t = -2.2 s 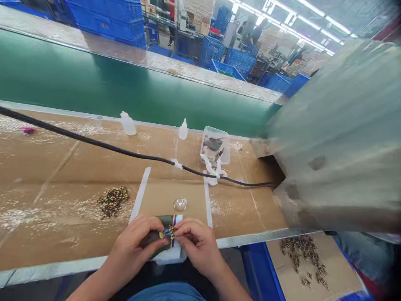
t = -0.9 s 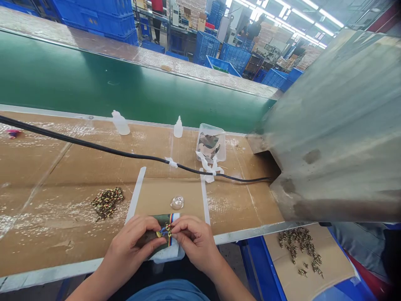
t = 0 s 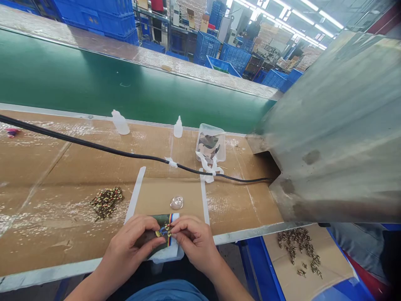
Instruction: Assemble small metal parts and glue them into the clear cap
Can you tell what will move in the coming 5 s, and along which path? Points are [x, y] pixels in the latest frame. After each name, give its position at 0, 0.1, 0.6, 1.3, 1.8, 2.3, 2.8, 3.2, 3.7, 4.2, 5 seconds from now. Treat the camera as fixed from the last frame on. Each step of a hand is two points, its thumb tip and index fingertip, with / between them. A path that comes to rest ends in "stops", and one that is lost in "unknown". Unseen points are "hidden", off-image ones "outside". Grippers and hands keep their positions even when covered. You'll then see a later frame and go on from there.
small blue figurine with yellow round base: [161, 232] [161, 232] [161, 232] [162, 232] [155, 216] [154, 215] [154, 215] [153, 217] stops
left hand: [161, 238]/[158, 233] [161, 238]/[158, 233] [161, 237]/[158, 232] [161, 237]/[158, 233] [157, 221]/[154, 215] [156, 235]/[163, 227] [159, 236]/[167, 232] stops

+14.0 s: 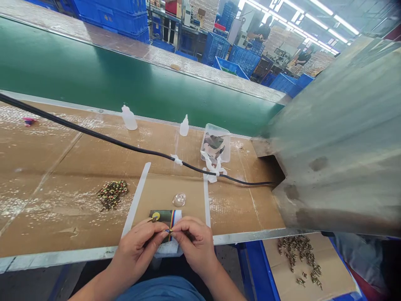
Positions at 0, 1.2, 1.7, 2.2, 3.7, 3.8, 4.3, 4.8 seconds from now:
small blue figurine with yellow round base: [155, 217] [154, 216] [148, 216] [135, 215] [148, 200] stops
left hand: [164, 234]/[170, 233] [162, 234]/[168, 226] [156, 231]/[151, 235] [135, 221]/[133, 216] [166, 233]/[170, 231] [165, 232]/[170, 231] [162, 233]/[166, 231] [160, 232]/[165, 228]

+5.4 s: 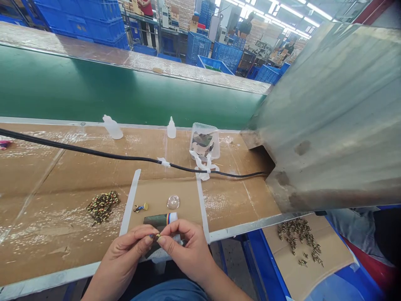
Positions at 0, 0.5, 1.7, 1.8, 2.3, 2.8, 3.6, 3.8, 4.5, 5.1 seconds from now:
small blue and gold metal part: [155, 237] [153, 238] [153, 238] [153, 238] [153, 238] [154, 239] [154, 239] [156, 239] [164, 243] [168, 243]
left hand: [152, 237]/[156, 233] [150, 239]/[153, 234] [151, 239]/[153, 236] [152, 239]/[155, 236] [151, 239]/[153, 237] [152, 240]/[154, 236] [152, 241]/[155, 237] [154, 240]/[157, 238] [158, 249]/[168, 244] [163, 246]/[171, 247]
right hand: [160, 239]/[160, 240] [158, 241]/[157, 242] [156, 242]/[157, 242] [157, 242]/[157, 243] [157, 243]/[158, 242] [159, 242]/[158, 242] [158, 243]/[159, 243] [160, 241]/[161, 243] [169, 243]/[170, 248] [170, 242]/[171, 248]

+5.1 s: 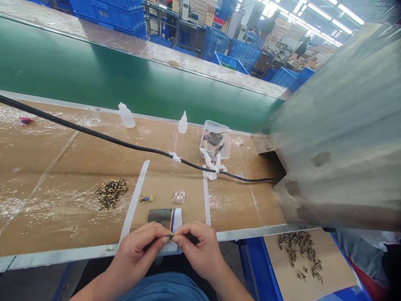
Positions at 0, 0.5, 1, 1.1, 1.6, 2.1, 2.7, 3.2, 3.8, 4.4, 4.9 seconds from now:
small blue and gold metal part: [171, 237] [171, 236] [171, 239] [171, 240] [171, 238] [172, 236] [171, 234] [171, 231] [170, 231] [163, 233] [163, 233]
left hand: [166, 239]/[174, 242] [167, 238]/[176, 239] [165, 240]/[173, 238] [164, 240]/[172, 240] [164, 239]/[172, 240] [166, 237]/[173, 238] [167, 235]/[173, 236] [167, 234]/[172, 233] [165, 233]/[169, 233] [159, 231]/[160, 231] [159, 232]/[159, 231]
right hand: [173, 236]/[173, 243] [174, 237]/[172, 240] [179, 241]/[172, 240] [180, 242]/[172, 241] [180, 240]/[172, 242] [178, 240]/[172, 240] [177, 237]/[173, 239] [176, 234]/[173, 235] [178, 231]/[176, 235] [169, 235]/[167, 237] [169, 236]/[166, 239]

